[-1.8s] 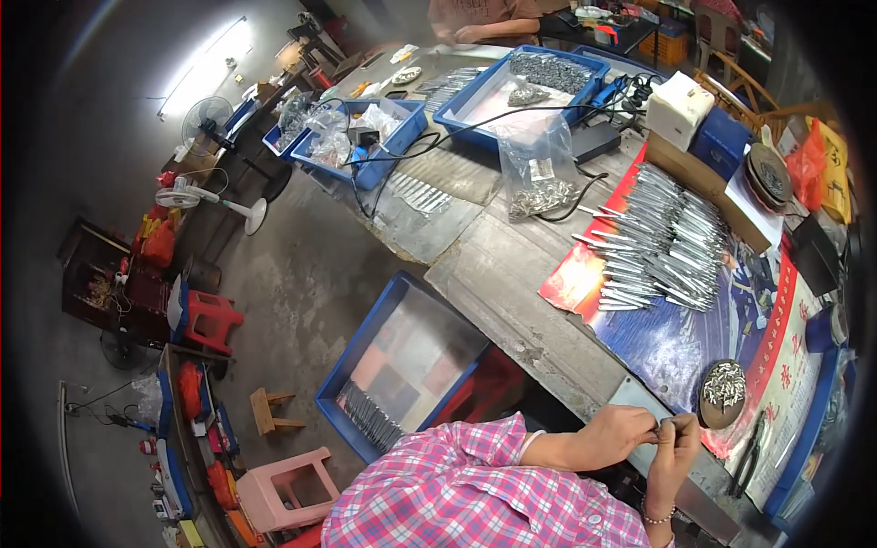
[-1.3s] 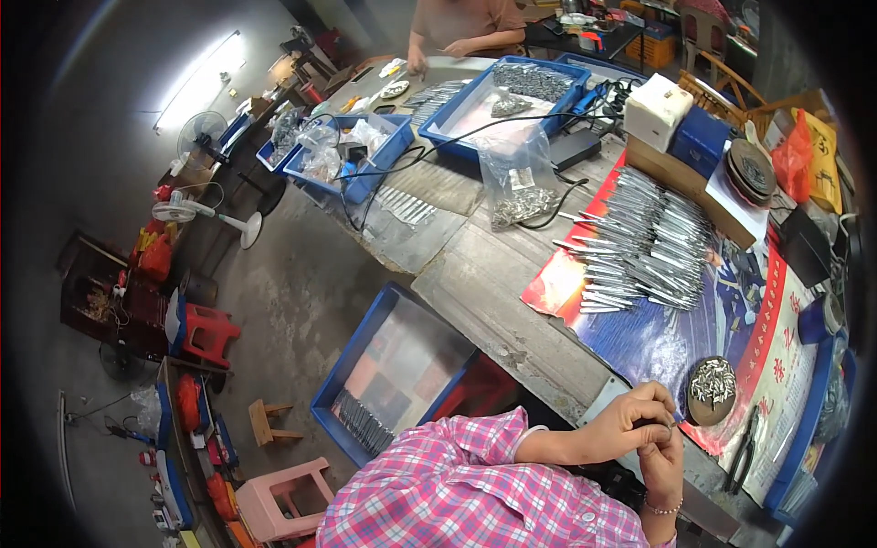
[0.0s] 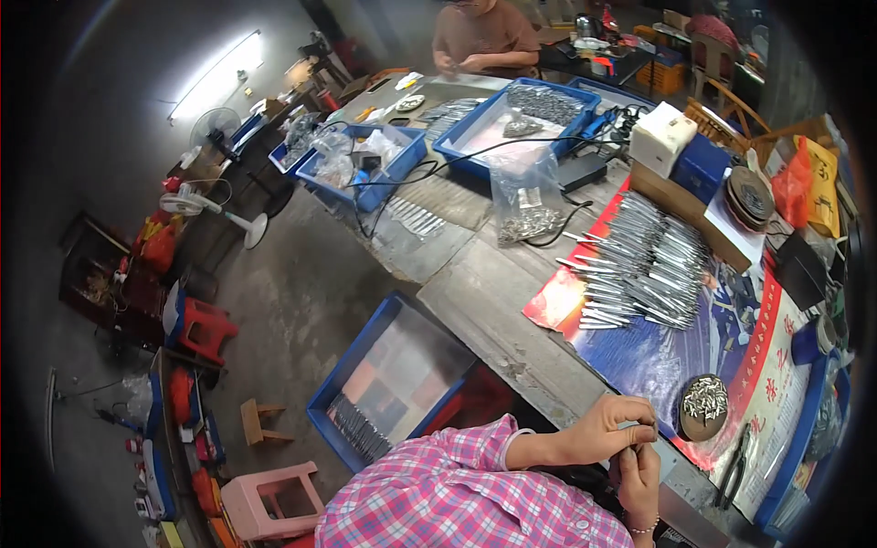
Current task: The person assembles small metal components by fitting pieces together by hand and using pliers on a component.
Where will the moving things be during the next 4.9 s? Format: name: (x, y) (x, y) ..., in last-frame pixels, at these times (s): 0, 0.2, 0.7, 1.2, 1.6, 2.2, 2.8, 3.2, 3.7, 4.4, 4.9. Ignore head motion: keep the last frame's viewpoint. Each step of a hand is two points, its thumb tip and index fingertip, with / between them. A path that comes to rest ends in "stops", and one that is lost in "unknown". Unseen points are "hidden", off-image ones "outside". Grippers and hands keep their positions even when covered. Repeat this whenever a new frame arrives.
slim silver metal tube: (629, 449) (628, 452) (628, 444) (629, 437) (622, 442) hidden hidden (625, 441) (622, 442) (626, 430) (611, 448)
small dark-tipped metal rod: (618, 489) (617, 492) (613, 482) (609, 473) hidden hidden hidden (610, 481) (614, 483) (615, 472) (645, 444)
left hand: (651, 434)/(645, 436) (639, 437)/(634, 453) (644, 441)/(647, 433) (635, 418)/(634, 432) (632, 428)/(629, 436) (642, 432)/(642, 434) (636, 426)/(636, 430) (629, 424)/(629, 440) (632, 420)/(623, 439) (632, 412)/(633, 424) (626, 431)/(625, 443)
right hand: (625, 448)/(620, 462) (632, 466)/(612, 482) (620, 453)/(619, 464) (617, 450)/(605, 471) (608, 454)/(597, 465) (619, 451)/(610, 452) (614, 445)/(612, 436) (614, 453)/(603, 475) (623, 451)/(608, 476) (629, 439)/(611, 465) (650, 442)/(643, 438)

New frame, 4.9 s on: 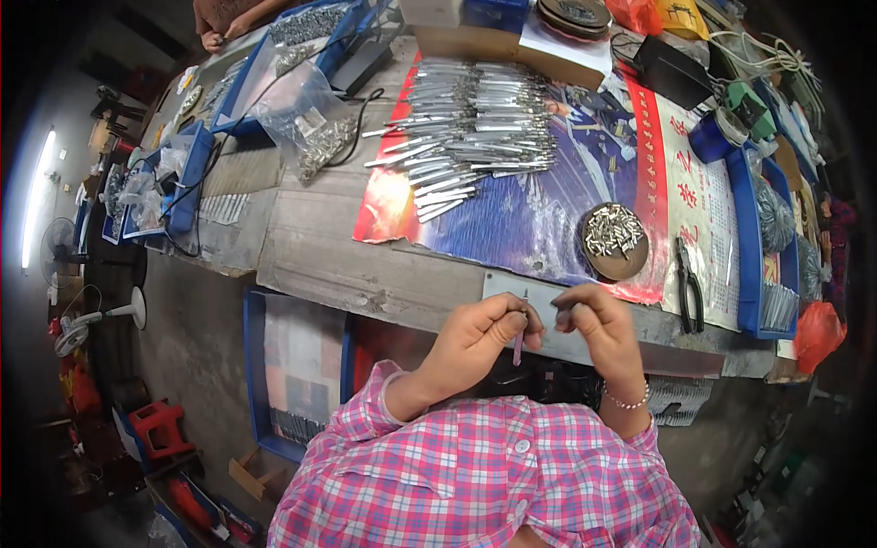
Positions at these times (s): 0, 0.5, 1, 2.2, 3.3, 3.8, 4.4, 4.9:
slim silver metal tube: (519, 341) (545, 362) (547, 339) hidden (535, 346) (533, 295) (509, 277) (516, 278)
small dark-tipped metal rod: (562, 315) (569, 323) (553, 317) hidden (547, 323) (599, 303) (587, 300) (583, 304)
left hand: (525, 317)/(535, 327) (549, 335)/(559, 364) (543, 334)/(540, 352) (526, 325)/(521, 338) (532, 340)/(536, 360) (530, 305)/(535, 311) (507, 279)/(515, 286) (511, 283)/(518, 285)
right hand: (566, 311)/(556, 309) (573, 318)/(568, 317) (556, 316)/(552, 312) (538, 313)/(539, 313) (549, 327)/(544, 322) (608, 287)/(604, 288) (591, 295)/(594, 293) (585, 301)/(588, 298)

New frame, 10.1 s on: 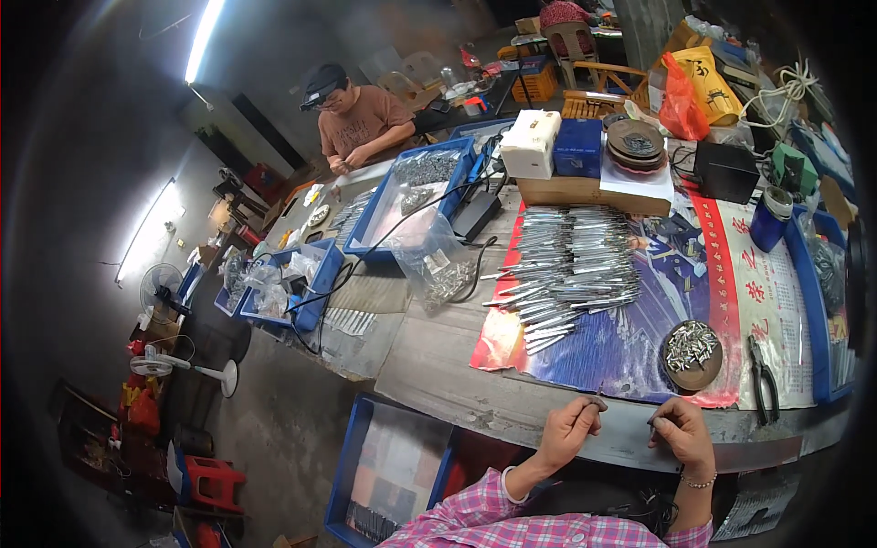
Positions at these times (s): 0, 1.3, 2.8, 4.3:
slim silver metal tube: (598, 401) hidden (574, 399) (610, 402)
small dark-tipped metal rod: (651, 421) (643, 416) (639, 423) (672, 409)
right hand: (657, 421)/(657, 423) (640, 425)/(637, 425) (641, 428)/(638, 425) (676, 402)/(675, 403)

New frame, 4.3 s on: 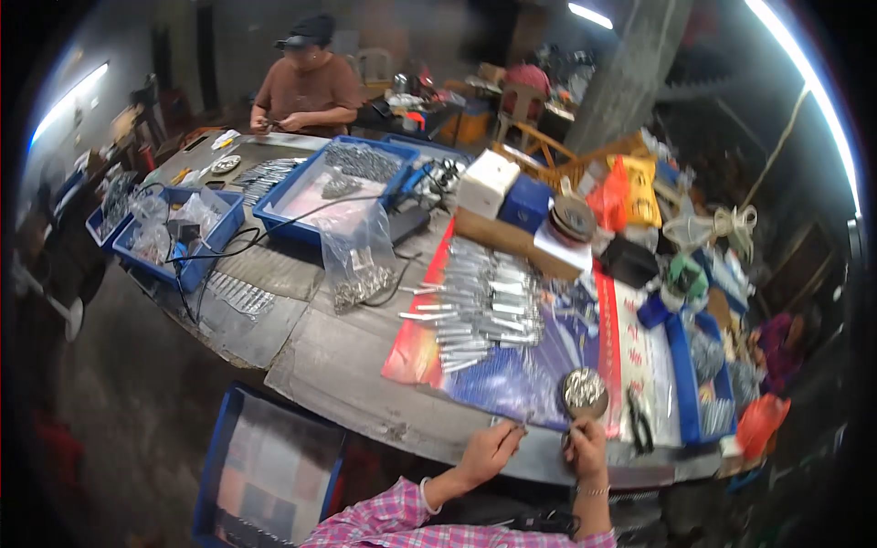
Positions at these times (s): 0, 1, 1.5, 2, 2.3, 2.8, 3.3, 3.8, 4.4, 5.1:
slim silver metal tube: (522, 425) (520, 444) (506, 436) (520, 449) (533, 459) (536, 451) (501, 428) (492, 434) (496, 432) (502, 432)
small dark-tipped metal rod: (569, 436) (564, 442) (547, 443) (557, 436) (542, 449) (543, 446) (556, 437) (543, 445) stops
left hand: (518, 434)/(520, 434) (517, 450)/(520, 448) (505, 441)/(505, 443) (516, 455)/(522, 463) (533, 464)/(541, 476) (540, 456)/(534, 466) (503, 439)/(505, 439) stops
right hand: (573, 431)/(571, 431) (568, 438)/(567, 439) (550, 445)/(547, 443) (565, 439)/(556, 436) (546, 454)/(537, 455) (547, 444)/(540, 446) (562, 436)/(558, 437) (549, 445)/(542, 446) (549, 443)/(544, 445) (553, 441)/(550, 444)

